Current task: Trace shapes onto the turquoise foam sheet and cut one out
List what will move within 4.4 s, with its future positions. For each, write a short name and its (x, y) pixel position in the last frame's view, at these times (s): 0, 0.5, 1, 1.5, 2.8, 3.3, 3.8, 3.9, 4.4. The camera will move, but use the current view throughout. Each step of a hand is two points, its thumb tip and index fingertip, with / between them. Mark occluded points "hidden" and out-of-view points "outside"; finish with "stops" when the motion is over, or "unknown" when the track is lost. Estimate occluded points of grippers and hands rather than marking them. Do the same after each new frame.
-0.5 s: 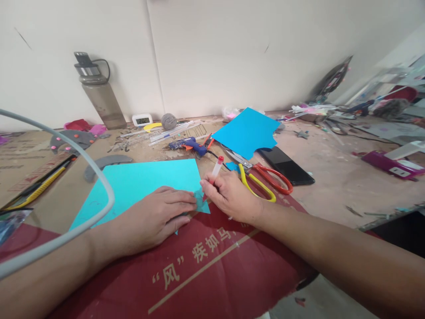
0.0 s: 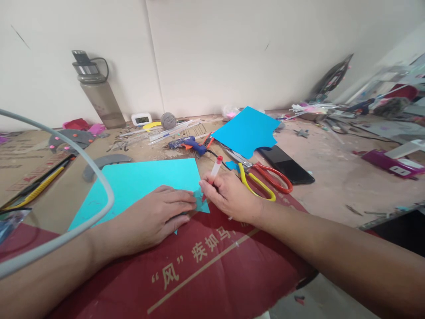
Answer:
red and white pen: (214, 175) (213, 177) (213, 178) (212, 180) (210, 182) (209, 182) (208, 181) (208, 181) (222, 172)
right hand: (201, 182)/(212, 194) (200, 186)/(207, 200) (199, 187)/(208, 200) (198, 188)/(202, 200) (195, 192)/(198, 202) (193, 192)/(196, 202) (192, 192)/(195, 200) (192, 192)/(195, 200) (204, 175)/(203, 187)

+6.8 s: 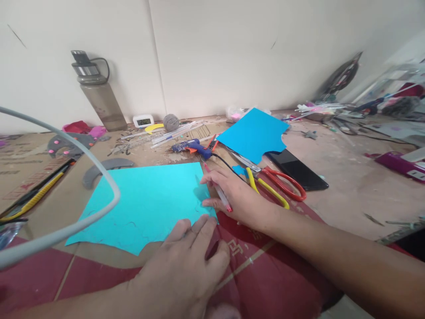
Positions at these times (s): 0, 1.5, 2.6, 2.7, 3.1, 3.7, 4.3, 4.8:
red and white pen: (220, 193) (222, 192) (226, 186) (226, 186) (224, 187) (222, 191) (221, 194) (221, 189)
left hand: outside/(223, 247) (237, 309)/(223, 246) stops
right hand: (204, 199)/(202, 186) (202, 208)/(205, 212) (206, 194)/(208, 197) (205, 195)/(207, 200) (204, 196)/(205, 200) (201, 204)/(206, 211) (201, 206)/(204, 214) (202, 200)/(207, 206)

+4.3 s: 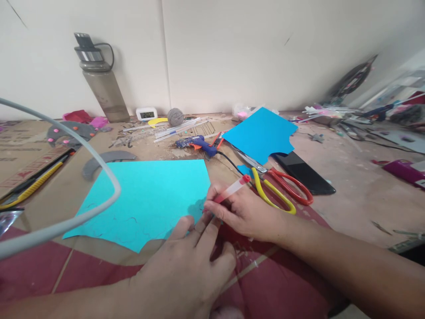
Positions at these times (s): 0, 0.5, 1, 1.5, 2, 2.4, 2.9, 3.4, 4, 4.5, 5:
red and white pen: (228, 192) (229, 188) (234, 183) (230, 188) (230, 184) (228, 187) (226, 191) stops
right hand: (206, 204)/(209, 212) (208, 198)/(212, 205) (210, 190)/(213, 195) (208, 196)/(211, 203) (209, 193)/(212, 201) (208, 196)/(213, 205) (205, 200)/(211, 208) (204, 199)/(210, 207) (205, 199)/(211, 208) (205, 199)/(209, 208) (203, 199)/(208, 206)

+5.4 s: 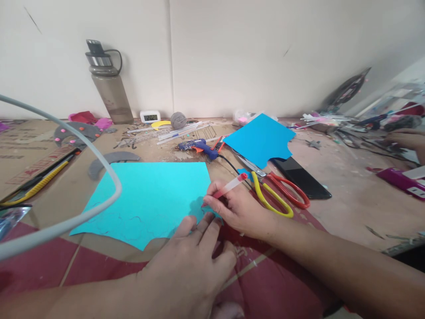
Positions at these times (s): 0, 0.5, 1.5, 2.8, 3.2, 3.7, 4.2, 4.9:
red and white pen: (225, 190) (225, 188) (236, 182) (230, 187) stops
left hand: (239, 309)/(228, 250) (239, 307)/(227, 251) (238, 306)/(224, 251) (236, 293)/(226, 232) stops
right hand: (206, 198)/(209, 204) (206, 195)/(208, 202) (214, 186)/(214, 191) (210, 193)/(213, 200) (208, 195)/(212, 202) (208, 193)/(210, 199) (210, 191)/(211, 197) (210, 191)/(213, 199)

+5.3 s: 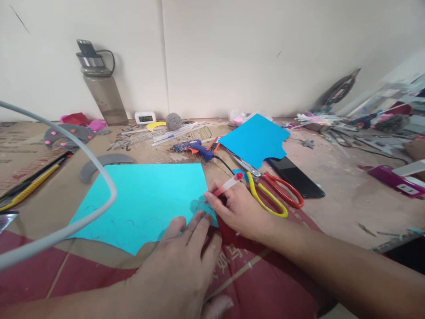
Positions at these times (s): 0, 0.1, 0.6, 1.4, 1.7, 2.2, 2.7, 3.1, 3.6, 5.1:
red and white pen: (224, 187) (225, 187) (224, 185) (232, 184) (228, 197) (225, 204) (224, 204) (237, 190) (234, 192) (235, 195)
left hand: (232, 296)/(219, 235) (233, 297)/(220, 236) (231, 297)/(219, 235) (232, 296)/(220, 236) (234, 295)/(221, 237) (222, 270)/(220, 225) (212, 248)/(219, 225) (212, 251)/(216, 224) stops
right hand: (206, 193)/(211, 203) (206, 193)/(212, 203) (206, 192)/(211, 202) (210, 187)/(210, 192) (206, 198)/(206, 192) (206, 202)/(207, 192) (207, 202)/(207, 193) (213, 187)/(215, 191) (210, 193)/(215, 200) (214, 195)/(219, 203)

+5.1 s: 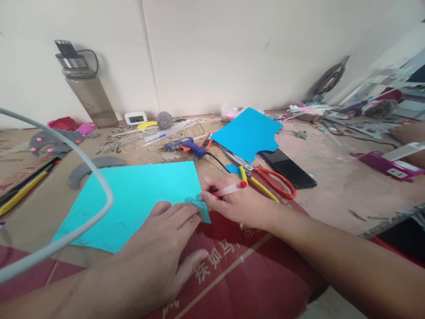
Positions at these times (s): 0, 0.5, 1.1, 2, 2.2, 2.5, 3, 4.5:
left hand: (202, 251)/(209, 221) (203, 249)/(209, 220) (202, 250)/(207, 221) (203, 249)/(208, 221) (203, 249)/(208, 220) (202, 249)/(208, 221) (203, 253)/(207, 226) (186, 240)/(201, 229)
right hand: (205, 192)/(209, 201) (206, 194)/(210, 203) (205, 194)/(210, 202) (207, 195)/(212, 202) (207, 195)/(212, 204) (208, 196)/(212, 205) (205, 199)/(207, 206) (204, 204)/(209, 210)

